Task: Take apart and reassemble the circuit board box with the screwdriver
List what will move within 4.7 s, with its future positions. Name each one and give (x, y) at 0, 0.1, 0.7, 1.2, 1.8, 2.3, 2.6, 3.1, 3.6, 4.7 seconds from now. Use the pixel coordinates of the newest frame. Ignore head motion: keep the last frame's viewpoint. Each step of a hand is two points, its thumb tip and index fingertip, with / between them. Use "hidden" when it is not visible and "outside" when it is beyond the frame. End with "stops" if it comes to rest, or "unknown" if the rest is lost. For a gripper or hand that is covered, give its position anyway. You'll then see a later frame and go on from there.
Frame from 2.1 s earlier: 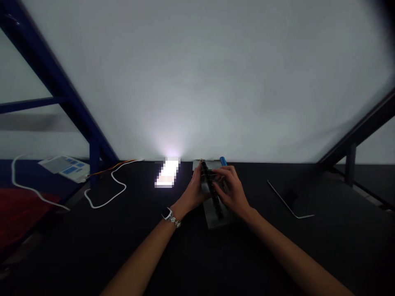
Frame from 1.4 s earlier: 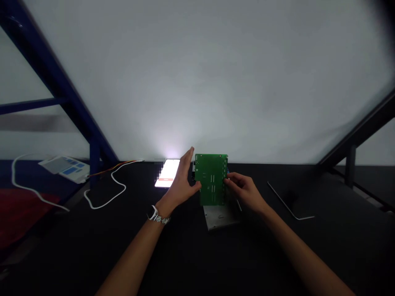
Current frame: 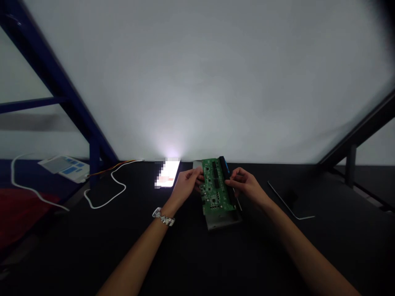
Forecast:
green circuit board: (217, 186) (219, 185) (207, 185) (220, 181) (206, 186) (210, 185) (213, 181) (218, 190) (209, 191) (215, 189)
left hand: (202, 168)/(206, 174) (204, 170)/(208, 176) (201, 167)/(216, 177) (203, 168)/(210, 171) (201, 169)/(212, 179) (203, 170)/(215, 177) (209, 174)/(217, 173) (215, 202)/(212, 167) (211, 189)/(196, 157) (206, 184)/(201, 155)
right hand: (228, 181)/(234, 178) (227, 180)/(234, 178) (220, 182)/(220, 183) (225, 177)/(225, 179) (217, 185)/(215, 182) (219, 185)/(218, 183) (222, 182)/(220, 182) (220, 184)/(213, 173) (217, 190)/(206, 176) (225, 187)/(225, 183)

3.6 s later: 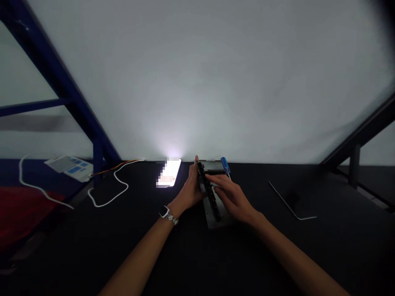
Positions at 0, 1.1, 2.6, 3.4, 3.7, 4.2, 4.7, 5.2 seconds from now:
green circuit board: (209, 191) (216, 188) (209, 185) (221, 182) (218, 184) (207, 187) (213, 179) (217, 191)
left hand: (211, 189)/(197, 157) (206, 184)/(202, 155) (207, 173)/(218, 179) (203, 171)/(210, 171) (206, 171)/(215, 173) (201, 171)/(211, 182) (209, 180)/(217, 180) (210, 200)/(210, 168)
right hand: (217, 190)/(207, 176) (226, 186)/(225, 182) (216, 196)/(214, 176) (227, 179)/(230, 180) (221, 184)/(223, 181) (219, 184)/(221, 184) (221, 183)/(223, 183) (222, 189)/(219, 176)

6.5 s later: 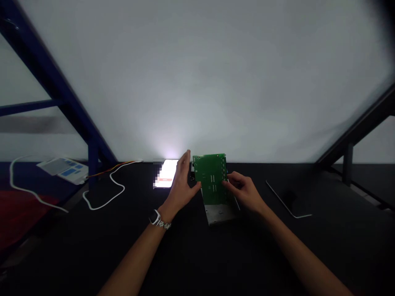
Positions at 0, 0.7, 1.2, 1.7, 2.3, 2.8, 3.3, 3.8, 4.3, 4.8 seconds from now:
green circuit board: (211, 178) (213, 190) (212, 187) (217, 186) (207, 186) (214, 185) (208, 189) (217, 192) (216, 186) (211, 176)
left hand: (201, 181)/(191, 152) (211, 182)/(204, 160) (203, 172)/(208, 171) (205, 174)/(215, 175) (194, 169)/(210, 171) (203, 172)/(214, 173) (203, 172)/(214, 174) (213, 199)/(207, 166) (209, 187)/(197, 157) (200, 179)/(193, 151)
right hand: (223, 182)/(224, 185) (218, 188)/(218, 185) (222, 183)/(227, 179) (223, 181)/(221, 174) (216, 183)/(216, 186) (218, 184)/(216, 181) unknown

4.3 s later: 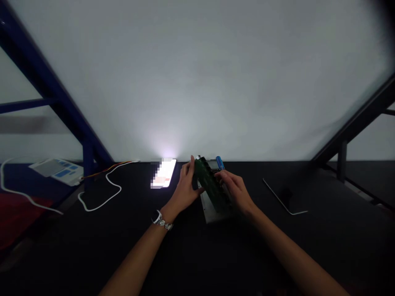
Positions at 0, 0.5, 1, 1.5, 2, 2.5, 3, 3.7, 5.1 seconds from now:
green circuit board: (213, 185) (209, 175) (210, 184) (212, 181) (213, 185) (204, 188) (208, 187) (205, 189) (213, 188)
left hand: (206, 186)/(194, 156) (197, 178)/(189, 150) (205, 176)/(196, 156) (205, 173)/(204, 167) (204, 173)/(212, 175) (197, 170)/(212, 179) (193, 169)/(206, 173) (199, 171)/(210, 174) (209, 197)/(206, 166)
right hand: (219, 176)/(214, 181) (222, 180)/(220, 180) (215, 186)/(216, 179) (216, 185)/(220, 177) (219, 180)/(219, 172) (215, 183)/(213, 180) (216, 181)/(215, 186) (212, 187)/(209, 183) (215, 182)/(208, 176)

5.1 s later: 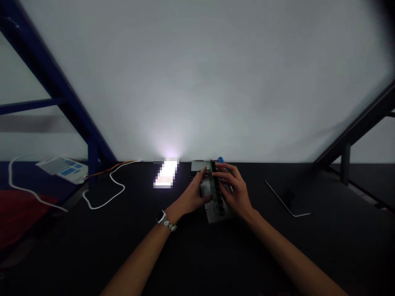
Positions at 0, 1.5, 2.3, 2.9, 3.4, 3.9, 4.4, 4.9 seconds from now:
green circuit board: (217, 188) (213, 183) (218, 184) (215, 184) (207, 185) (213, 184) (214, 184) (207, 188)
left hand: (213, 197)/(209, 166) (205, 181)/(198, 156) (212, 178)/(209, 167) (208, 174)/(214, 174) (200, 170)/(216, 178) (197, 171)/(208, 173) (205, 172)/(215, 175) (199, 170)/(211, 175)
right hand: (219, 183)/(212, 176) (227, 184)/(223, 176) (221, 186)/(223, 181) (222, 185)/(221, 175) (219, 183)/(218, 180) (221, 180)/(221, 184) (217, 185)/(215, 179) (215, 185)/(217, 183)

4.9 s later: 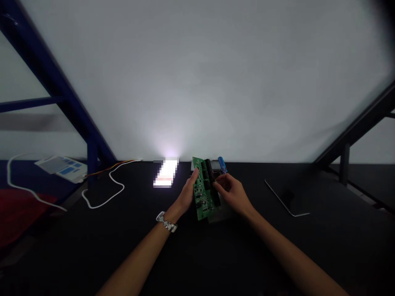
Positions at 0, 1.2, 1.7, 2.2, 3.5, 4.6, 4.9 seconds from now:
green circuit board: (206, 187) (210, 189) (211, 185) (214, 177) (215, 186) (218, 185) (214, 183)
left hand: (198, 170)/(210, 175) (214, 194)/(210, 165) (203, 184)/(203, 160) (202, 178)/(194, 154) (201, 170)/(205, 172) (209, 175)/(214, 176) (204, 174)/(206, 165)
right hand: (214, 184)/(216, 182) (214, 184)/(213, 173) (219, 181)/(216, 177) (227, 180)/(221, 175) (224, 184)/(228, 178) (220, 183)/(227, 184) (223, 180)/(224, 183)

